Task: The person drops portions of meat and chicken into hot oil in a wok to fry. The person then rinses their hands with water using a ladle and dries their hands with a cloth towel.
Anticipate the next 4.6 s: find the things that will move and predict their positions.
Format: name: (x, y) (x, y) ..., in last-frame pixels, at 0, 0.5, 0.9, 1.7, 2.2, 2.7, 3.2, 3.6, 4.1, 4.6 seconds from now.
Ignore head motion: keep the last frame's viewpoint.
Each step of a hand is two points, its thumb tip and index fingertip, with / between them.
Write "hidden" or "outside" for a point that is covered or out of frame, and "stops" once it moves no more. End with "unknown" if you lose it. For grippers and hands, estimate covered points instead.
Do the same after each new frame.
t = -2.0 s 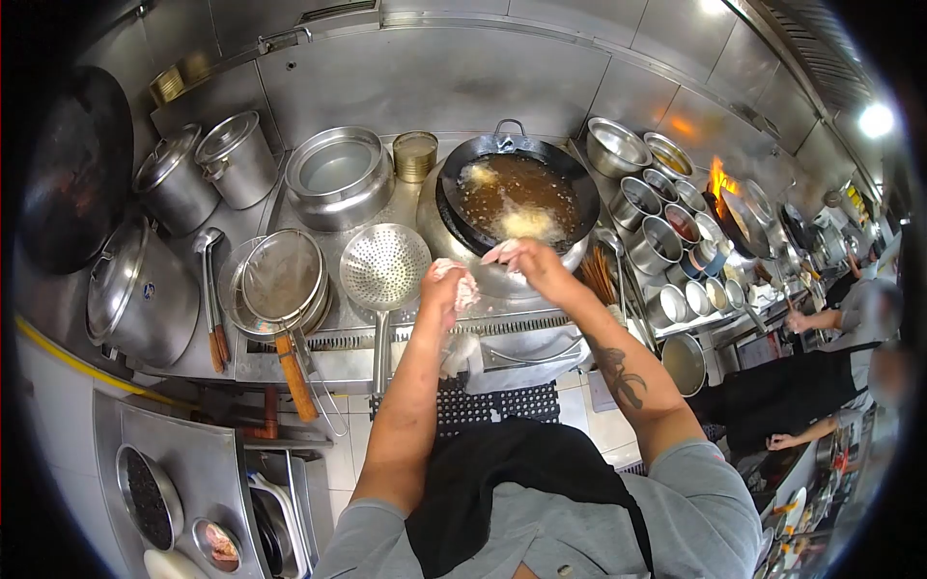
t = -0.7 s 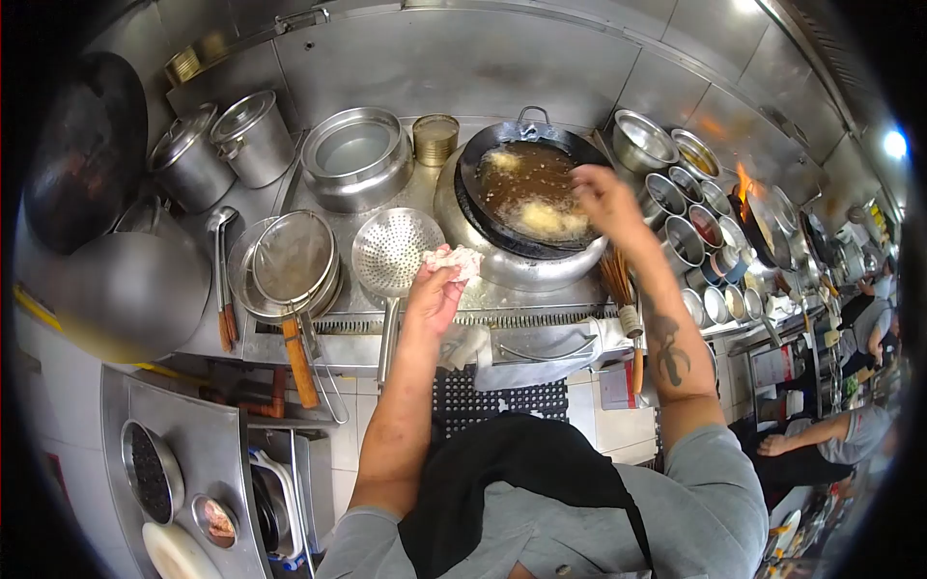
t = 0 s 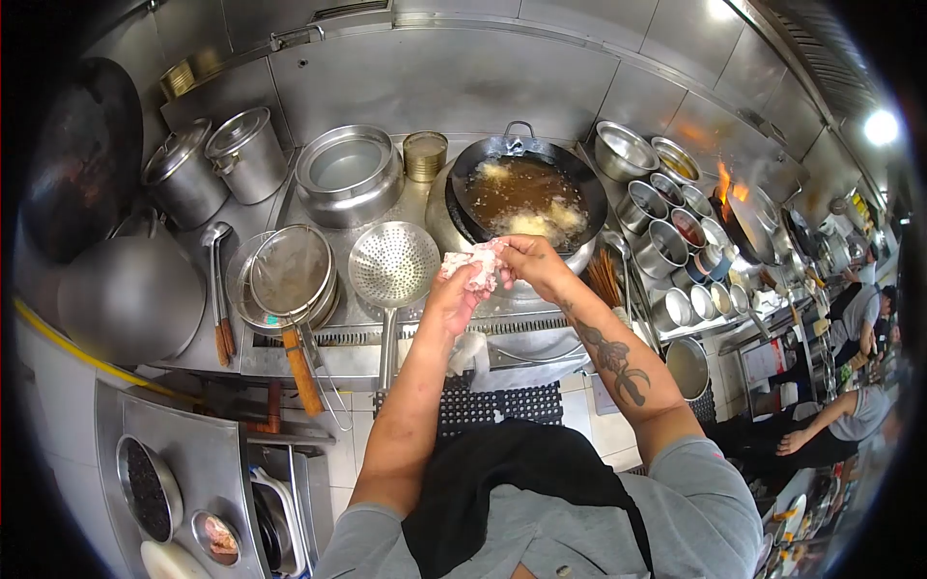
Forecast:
handful of floured raw meat pieces: (475, 265) (477, 274) (458, 271) (469, 273) (481, 276) (481, 272) (472, 268) (473, 274) (464, 284) (482, 272)
left hand: (477, 267)/(483, 255) (494, 277)/(496, 267) (470, 270)/(466, 261) (470, 273)/(472, 264) (467, 259)/(481, 256) (472, 256)/(482, 256) (463, 257)/(474, 255) (462, 266)/(473, 263) (457, 281)/(465, 271) (479, 270)/(484, 255)
right hand: (497, 248)/(486, 253) (499, 257)/(502, 263) (522, 249)/(520, 255) (563, 222)/(554, 207) (515, 244)/(506, 247) (509, 263)/(507, 258) (532, 247)/(523, 247) (561, 222)/(551, 216) (583, 205)/(580, 195) (500, 259)/(490, 252)

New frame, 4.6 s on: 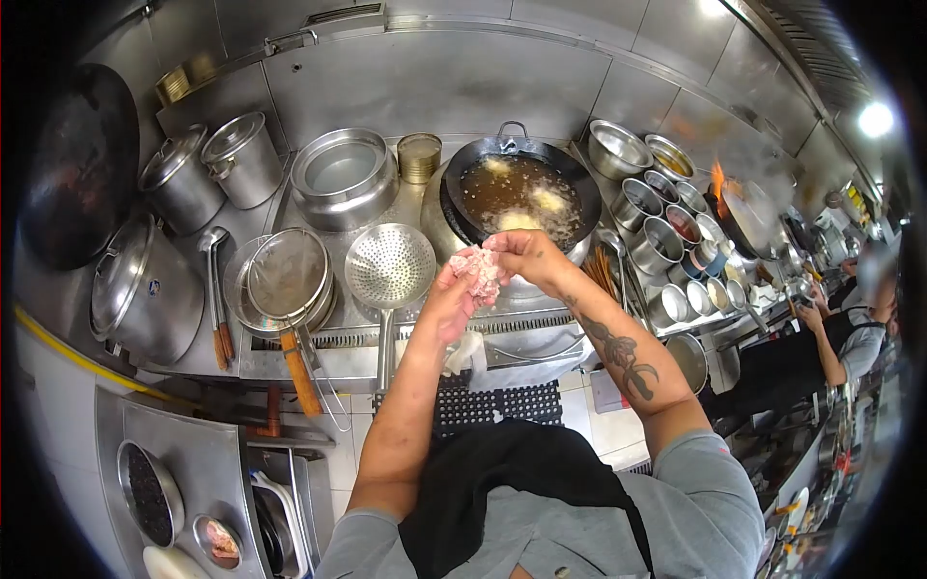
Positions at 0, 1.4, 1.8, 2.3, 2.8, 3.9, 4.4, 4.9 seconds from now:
handful of floured raw meat pieces: (477, 271) (467, 277) (459, 288) (481, 279) (476, 281) (479, 280) (481, 275) (485, 271)
left hand: (473, 268)/(478, 253) (465, 274)/(470, 264) (456, 287)/(465, 279) (492, 280)/(490, 278) (480, 276)/(481, 269) (485, 276)/(485, 270) (475, 273)/(480, 271) (491, 275)/(492, 270)
right hand: (493, 257)/(484, 251) (565, 206)/(554, 209) (570, 222)/(573, 220) (496, 269)/(488, 269) (524, 242)/(513, 239) (494, 288)/(485, 266) (507, 266)/(498, 267) (498, 279)/(492, 269)

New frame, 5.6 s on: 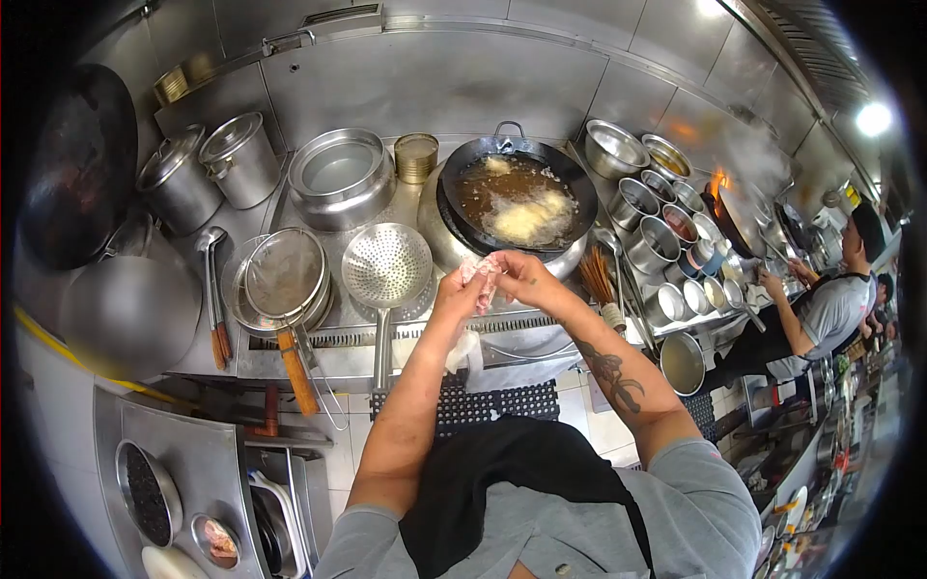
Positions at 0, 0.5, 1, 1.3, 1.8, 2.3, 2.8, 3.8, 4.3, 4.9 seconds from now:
handful of floured raw meat pieces: (481, 274) (469, 281) (458, 280) (458, 288) (489, 278) (485, 279) (489, 280) hidden hidden hidden
left hand: (485, 275)/(490, 276) (479, 277)/(479, 273) (457, 282)/(463, 270) (449, 292)/(455, 278) (482, 273)/(493, 265) (475, 276)/(484, 269) (500, 284)/(504, 279) (441, 287)/(455, 286) (459, 262)/(488, 258) (412, 351)/(422, 338)
right hand: (495, 275)/(488, 270) (508, 262)/(501, 261) (559, 200)/(554, 200) (570, 224)/(573, 222) (500, 274)/(487, 269) (505, 277)/(497, 275) (501, 271)/(493, 271) (570, 226)/(563, 216) (504, 292)/(500, 276) (585, 207)/(582, 200)

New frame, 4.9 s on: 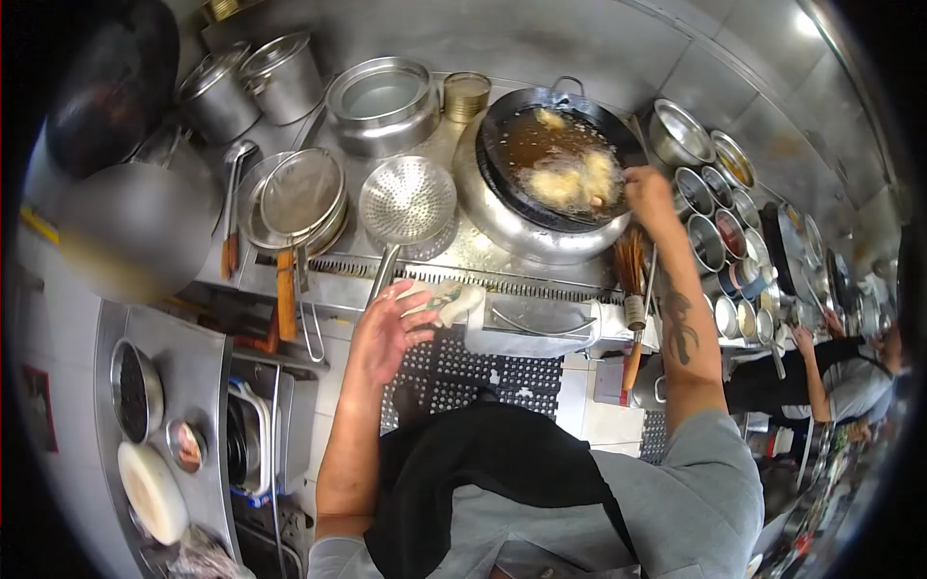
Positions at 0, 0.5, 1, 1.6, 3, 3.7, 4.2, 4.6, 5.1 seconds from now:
small steel marinade bowl: (187, 444) (187, 444) (184, 447) (176, 423) (443, 275) (427, 265) (441, 268) (439, 260) (453, 247)
large marinated chicken piece: (188, 444) (188, 444) (188, 444) (178, 423) (442, 269) (436, 262) (442, 257) (447, 238) (443, 235)
left hand: (392, 297)/(409, 285) (242, 395)/(247, 392) (185, 472)/(190, 475) (182, 453)/(182, 451) (422, 325)/(423, 322) (395, 303)/(396, 304) (409, 299)/(402, 307) (408, 288)/(401, 297) (425, 272)/(417, 279)
right hand: (631, 183)/(629, 174) (385, 257)/(366, 237) (175, 443)/(169, 438) (168, 428)/(166, 427) (479, 292)/(481, 278) (444, 262)/(455, 258) (424, 232)/(440, 230) (429, 205)/(442, 206) (417, 194)/(432, 191)

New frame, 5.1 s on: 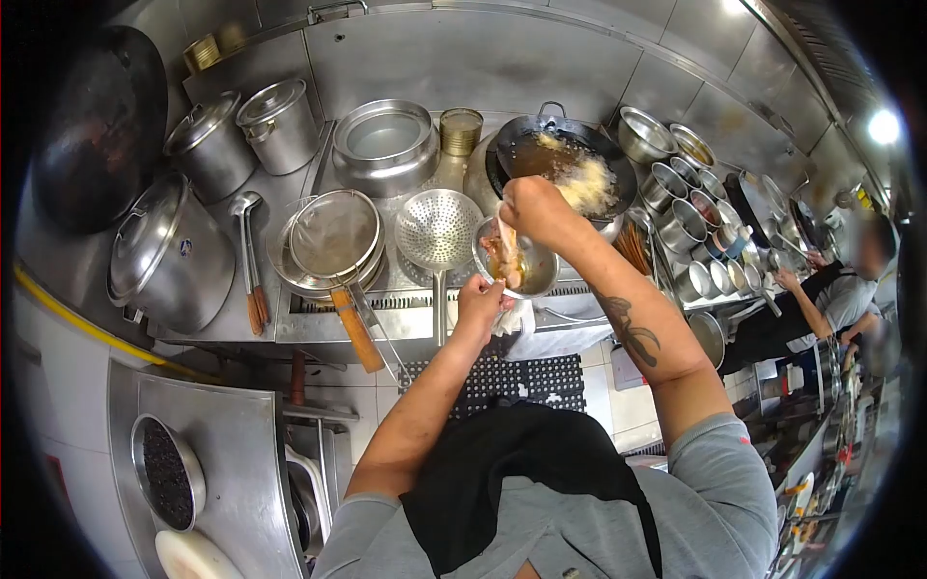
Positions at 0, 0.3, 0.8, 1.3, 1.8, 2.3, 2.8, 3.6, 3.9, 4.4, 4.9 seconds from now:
small steel marinade bowl: (514, 256) (515, 250) (484, 245) (475, 261) (614, 337) (700, 523) outside outside outside outside outside
large marinated chicken piece: (505, 248) (505, 227) (536, 170) (534, 175) (534, 175) hidden hidden hidden hidden hidden hidden
left hand: (502, 280)/(496, 287) (498, 275)/(494, 280) (473, 280)/(469, 288) (466, 301)/(459, 309) (569, 350)/(566, 353) (655, 492)/(657, 489) outside outside outside outside/(691, 572) (722, 557)/(719, 556)
right hand: (508, 207)/(518, 204) (524, 183)/(529, 179) (534, 135)/(540, 131) (530, 103)/(527, 101) (727, 319)/(736, 303) outside outside outside outside outside outside

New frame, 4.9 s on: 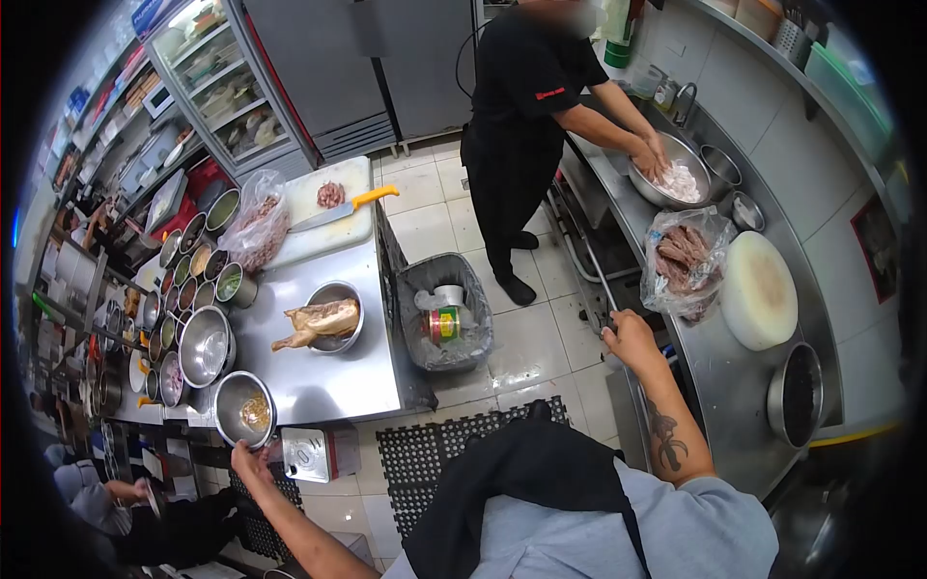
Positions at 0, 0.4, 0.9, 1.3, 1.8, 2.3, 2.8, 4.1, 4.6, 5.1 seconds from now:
small steel marinade bowl: (245, 410) (340, 323) (545, 221) (574, 169) (607, 115) hidden hidden hidden hidden hidden
left hand: (241, 440)/(245, 438) (302, 373)/(303, 369) (528, 233)/(528, 234) (566, 173)/(562, 178) (569, 201)/(562, 196) (561, 264)/(555, 260) (637, 359)/(635, 353) outside unknown
right hand: (607, 333)/(613, 318) (664, 287)/(670, 273) (747, 312)/(754, 302) (762, 331)/(770, 326) (752, 302)/(761, 298) (736, 417)/(745, 423) (692, 528)/(692, 538) outside outside (480, 552)/(480, 546)

